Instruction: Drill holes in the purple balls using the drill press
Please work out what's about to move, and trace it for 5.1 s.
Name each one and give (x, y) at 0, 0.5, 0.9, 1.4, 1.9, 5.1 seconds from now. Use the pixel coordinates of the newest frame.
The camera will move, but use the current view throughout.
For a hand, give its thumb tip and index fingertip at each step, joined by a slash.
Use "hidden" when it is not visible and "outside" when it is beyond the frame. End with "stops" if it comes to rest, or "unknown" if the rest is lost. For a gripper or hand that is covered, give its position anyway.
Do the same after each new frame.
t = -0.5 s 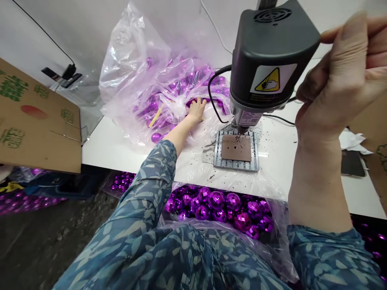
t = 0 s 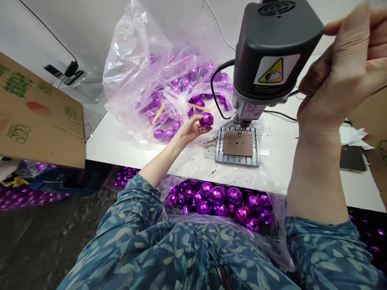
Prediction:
drill press feed lever: (294, 93) (292, 96) (293, 96) (291, 101) (288, 107) hidden
purple faceted ball: (207, 120) (231, 135) (236, 137) (238, 140) (238, 140) hidden
left hand: (205, 117)/(206, 117) (232, 138)/(225, 130) (239, 144)/(233, 132) (239, 148)/(236, 134) (239, 149)/(237, 134) (237, 138)/(230, 131)
right hand: (375, 1)/(332, 34) (364, 8)/(314, 31) (369, 12)/(325, 36) (360, 41)/(317, 55) (329, 96)/(298, 95) unknown

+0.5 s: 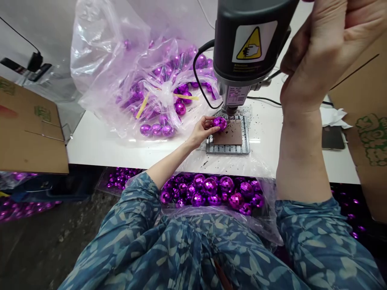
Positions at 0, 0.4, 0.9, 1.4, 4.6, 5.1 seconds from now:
drill press feed lever: (275, 74) (276, 74) (273, 79) (271, 87) hidden hidden
purple faceted ball: (220, 124) (226, 126) (228, 129) (228, 129) hidden hidden
left hand: (221, 127)/(215, 120) (229, 133)/(222, 121) (230, 137)/(226, 123) (230, 138)/(226, 123) (226, 126)/(219, 120) (230, 136)/(227, 122)
right hand: outside outside/(306, 2) outside/(298, 25) (310, 70)/(281, 74) unknown

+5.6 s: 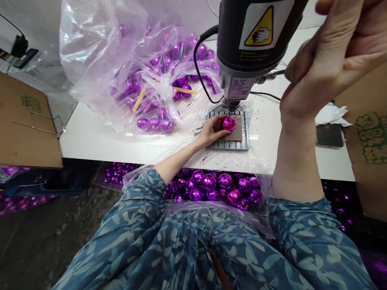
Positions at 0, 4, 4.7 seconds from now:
drill press feed lever: hidden (281, 70) (276, 80)

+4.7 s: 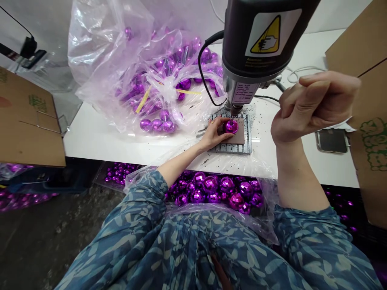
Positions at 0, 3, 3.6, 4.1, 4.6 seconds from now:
drill press feed lever: (280, 86) (289, 69) (286, 74) (284, 77) (280, 86)
purple faceted ball: hidden (227, 120) (231, 127) stops
left hand: (234, 135)/(230, 121) (229, 124)/(222, 116) (232, 136)/(230, 121) stops
right hand: (320, 85)/(298, 85) outside unknown

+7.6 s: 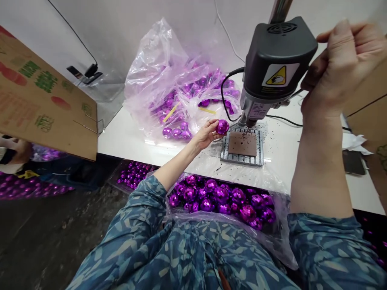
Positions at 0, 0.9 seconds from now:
purple faceted ball: (222, 127) (241, 137)
left hand: (220, 120)/(218, 120) (243, 140)/(240, 133)

